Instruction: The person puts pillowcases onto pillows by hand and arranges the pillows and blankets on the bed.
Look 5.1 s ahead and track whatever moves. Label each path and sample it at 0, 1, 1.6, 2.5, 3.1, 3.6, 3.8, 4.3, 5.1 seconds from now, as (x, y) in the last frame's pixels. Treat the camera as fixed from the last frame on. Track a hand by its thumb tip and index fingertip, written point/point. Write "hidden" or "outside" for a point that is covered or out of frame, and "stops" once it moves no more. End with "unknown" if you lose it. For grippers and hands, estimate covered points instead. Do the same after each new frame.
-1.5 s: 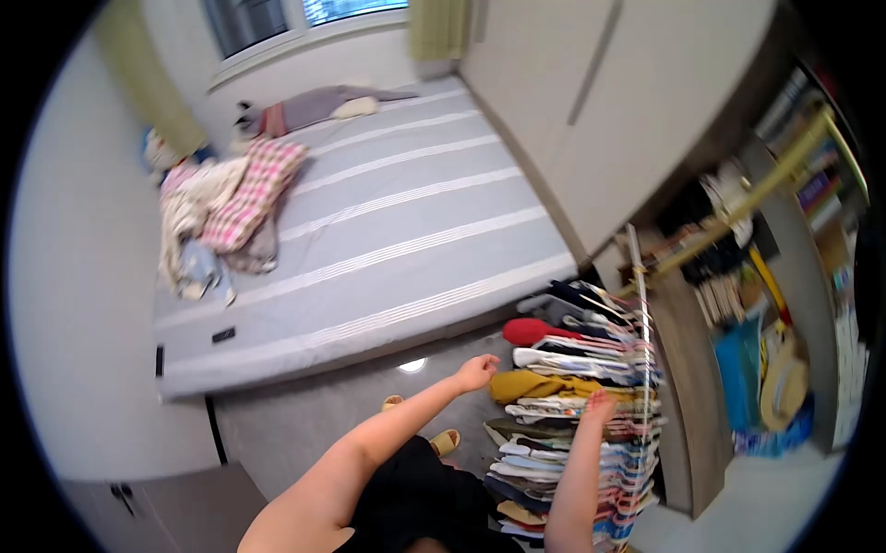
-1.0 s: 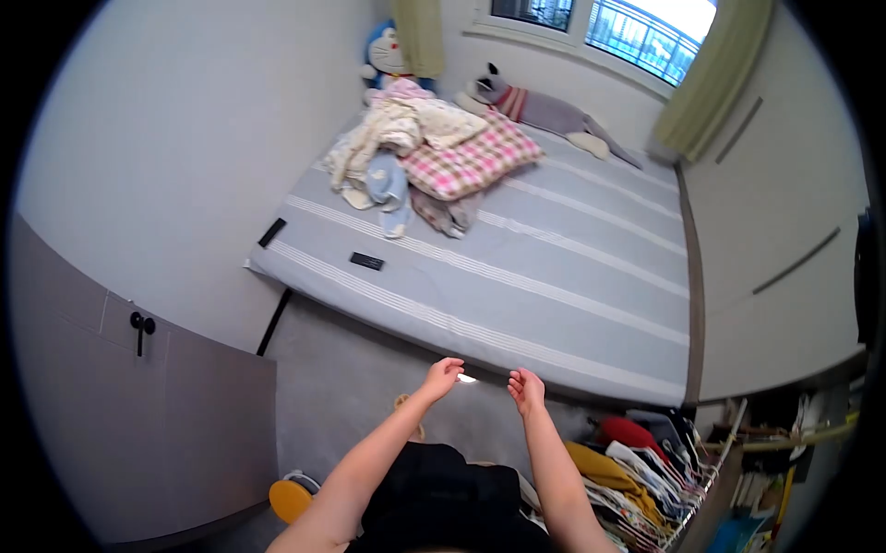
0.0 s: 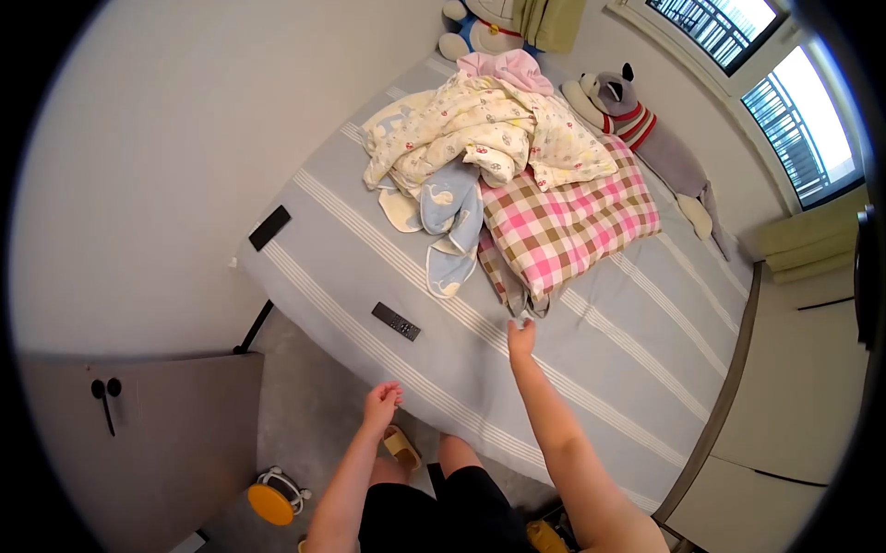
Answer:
gray and cream pillowcase: (521, 294) (385, 268) (325, 329) (354, 386) (432, 515) (438, 420) (430, 431) (426, 470) (423, 474)
pink and brown plaid pillow: (570, 221) (570, 221) (516, 264) (500, 278) stops
left hand: (394, 391)/(399, 385) (303, 307)/(307, 302) (310, 392)/(322, 388) (373, 458)/(382, 450) outside (474, 455)/(445, 461) (458, 460)/(446, 460) (457, 486)/(459, 482) outside
right hand: (508, 320)/(525, 317) (507, 285)/(536, 261) (438, 331)/(448, 325) (354, 384)/(358, 377) (396, 441)/(395, 462) (419, 370)/(413, 375) (441, 432)/(425, 408) (437, 469)/(408, 445) (397, 359)/(400, 360)

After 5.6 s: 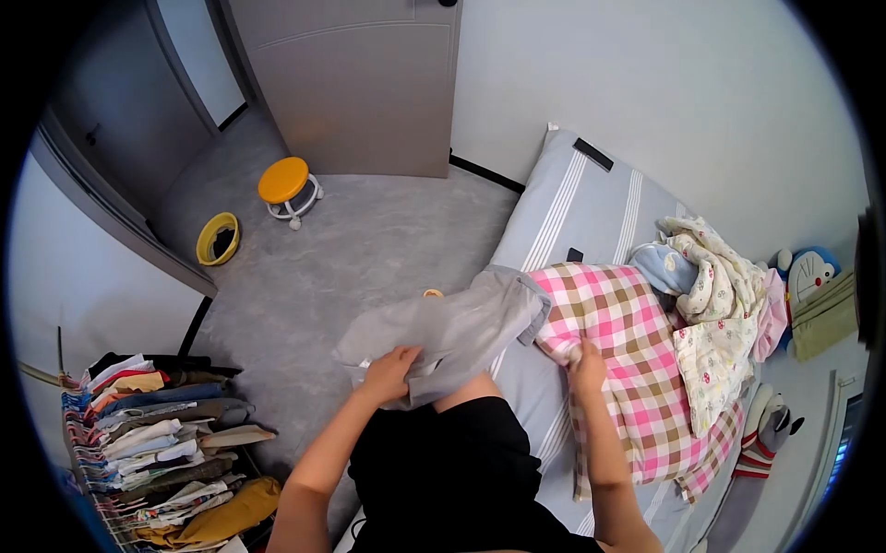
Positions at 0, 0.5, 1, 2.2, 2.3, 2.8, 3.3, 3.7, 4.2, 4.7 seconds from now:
gray and cream pillowcase: (446, 336) (410, 353) (405, 362) (449, 286) (450, 291) (356, 323) (353, 274) (349, 294) (349, 298) (357, 317)
pink and brown plaid pillow: (616, 362) (540, 345) (516, 354) (477, 371) (477, 371) (491, 322) (493, 346) (491, 356) (496, 359) (487, 366)
left hand: (408, 377)/(418, 356) (368, 330)/(375, 324) (436, 327)/(423, 313) (409, 250)/(425, 244) (418, 260)/(435, 256) (337, 280)/(338, 288) (400, 276)/(388, 281) (390, 309)/(378, 299) (404, 256)/(406, 249) (433, 297)/(439, 292)
right hand: (574, 360)/(588, 338) (504, 359)/(507, 337) (549, 287)/(569, 277) (487, 368)/(469, 365) (484, 367)/(463, 364) (467, 283)/(469, 282) (421, 298)/(420, 294) (408, 318)/(429, 274) (391, 365)/(379, 329) (439, 328)/(436, 305)

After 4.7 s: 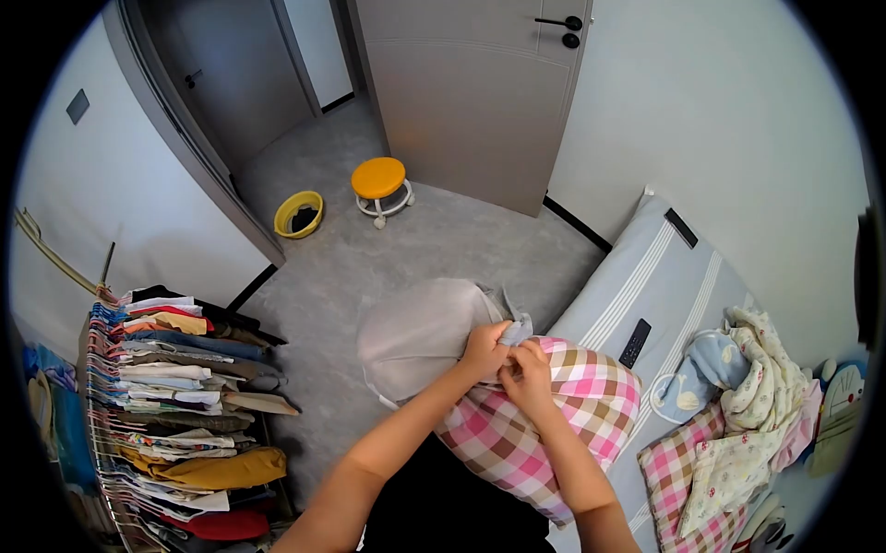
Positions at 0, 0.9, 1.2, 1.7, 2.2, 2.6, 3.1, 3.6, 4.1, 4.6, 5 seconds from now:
gray and cream pillowcase: (429, 336) (474, 324) (443, 337) (429, 333) (437, 339) (450, 315) (457, 307) (469, 307) (457, 281) (451, 307) (455, 311)
pink and brown plaid pillow: (533, 415) (539, 419) (537, 417) (523, 416) (532, 419) (512, 415) (527, 406) (528, 408) (529, 397) (537, 397) (528, 406)
left hand: (507, 338)/(515, 334) (433, 321)/(439, 304) (487, 379)/(486, 361) (470, 342)/(469, 303) (486, 370)/(482, 359) (400, 346)/(400, 335) (463, 355)/(462, 346) (422, 313)/(420, 302) (402, 313)/(407, 297) (491, 374)/(476, 353) (474, 379)/(479, 364)
right hand: (505, 368)/(510, 346) (470, 384)/(469, 352) (504, 327)/(511, 300) (505, 350)/(498, 337) (492, 350)/(498, 340) (521, 339)/(526, 336) (463, 364)/(471, 354) (450, 374)/(462, 334) (496, 304)/(489, 305) (491, 327)/(491, 321) (517, 364)/(513, 342)

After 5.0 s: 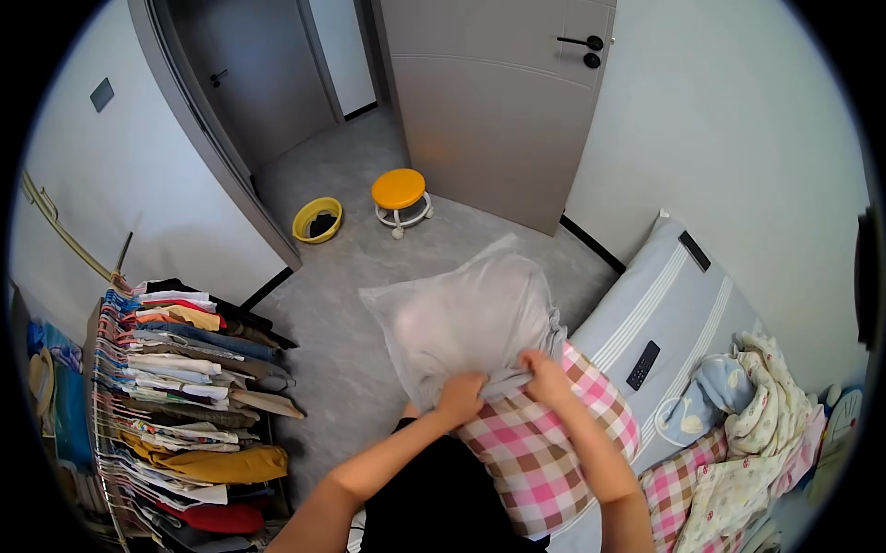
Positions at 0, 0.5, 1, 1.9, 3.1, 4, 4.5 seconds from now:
gray and cream pillowcase: (468, 325) (457, 332) (459, 332) (454, 322) (462, 321) (471, 339) (501, 330)
pink and brown plaid pillow: (533, 422) (514, 424) (534, 431) (528, 421) (518, 430) (512, 417) (503, 406)
left hand: (482, 392)/(488, 378) (472, 388)/(462, 360) (542, 358)/(555, 344) (491, 322)/(492, 310) (444, 352)/(456, 340) (463, 392)/(453, 364) (457, 346)/(459, 338)
right hand: (525, 380)/(523, 358) (529, 359)/(541, 336) (481, 402)/(481, 384) (543, 360)/(541, 362) (467, 409)/(483, 377) (531, 352)/(540, 339) (556, 364)/(568, 362)

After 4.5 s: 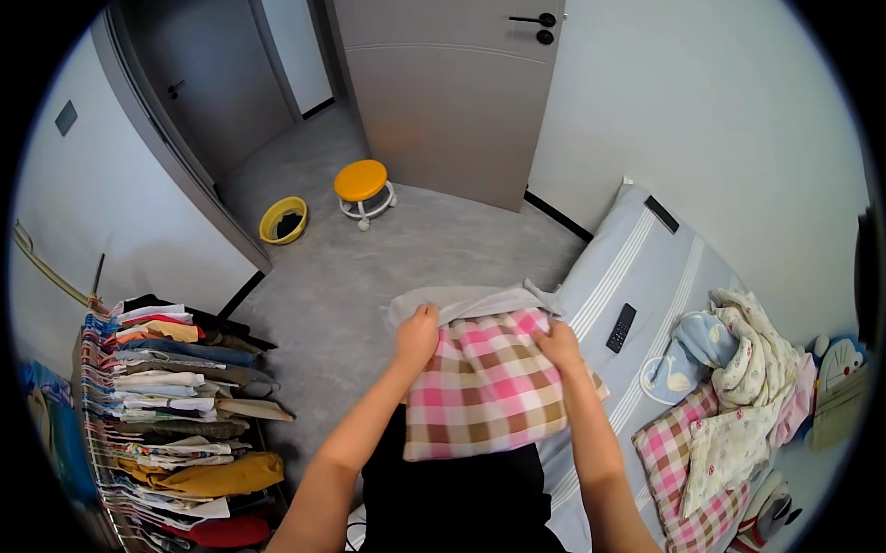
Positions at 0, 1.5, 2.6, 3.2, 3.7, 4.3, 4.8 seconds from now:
gray and cream pillowcase: (473, 304) (530, 350) (447, 315) (433, 315) (452, 332) (468, 408) (467, 414)
pink and brown plaid pillow: (485, 380) (487, 281) (450, 374) (450, 391) (454, 396) (460, 351) (462, 373)
left hand: (431, 325)/(432, 317) (442, 252)/(451, 227) (431, 333)/(433, 319) (454, 351)/(455, 345) (367, 376)/(370, 369) (426, 406)/(420, 383) (431, 441)/(411, 436)
right hand: (532, 332)/(544, 330) (580, 338)/(587, 307) (480, 340)/(486, 329) (507, 334)/(495, 316) (475, 398)/(462, 380) (482, 330)/(477, 310) (470, 371)/(451, 353)

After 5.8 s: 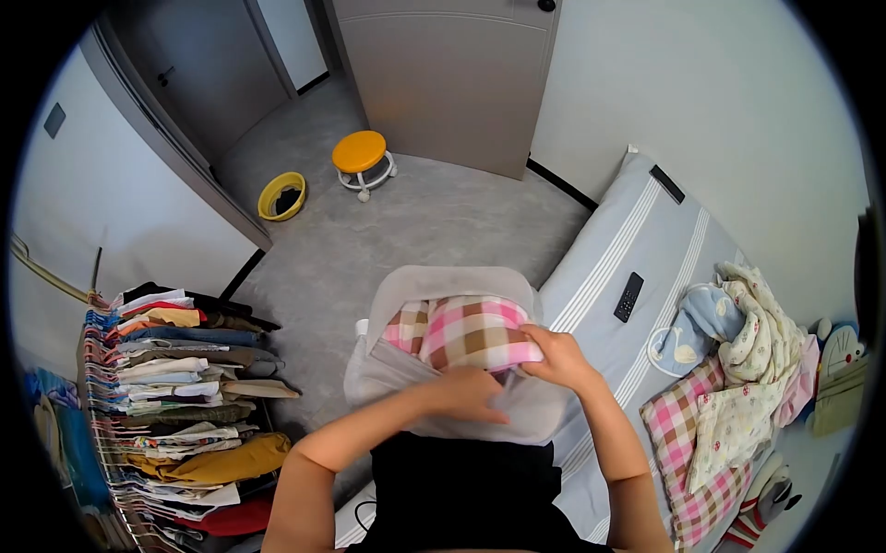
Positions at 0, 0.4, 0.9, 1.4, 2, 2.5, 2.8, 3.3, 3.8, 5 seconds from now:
gray and cream pillowcase: (457, 376) (452, 356) (463, 352) (461, 318) (456, 193) (571, 143) (661, 328) (562, 490) outside outside
pink and brown plaid pillow: (464, 336) (452, 352) (463, 352) (461, 318) (456, 193) (571, 143) (661, 328) (562, 490) outside outside
left hand: (499, 413)/(485, 403) (482, 335)/(475, 327) (439, 314)/(436, 310) (413, 290)/(383, 289) (456, 200)/(447, 201) (532, 145)/(517, 154) (682, 306)/(679, 290) (524, 446)/(546, 422) (533, 537)/(556, 525) outside
right hand: (522, 365)/(521, 331) (512, 388)/(519, 391) (541, 294)/(540, 279) (505, 285)/(526, 282) (434, 211)/(477, 180) (568, 215)/(598, 203) (580, 443)/(597, 435) (452, 546)/outside outside outside

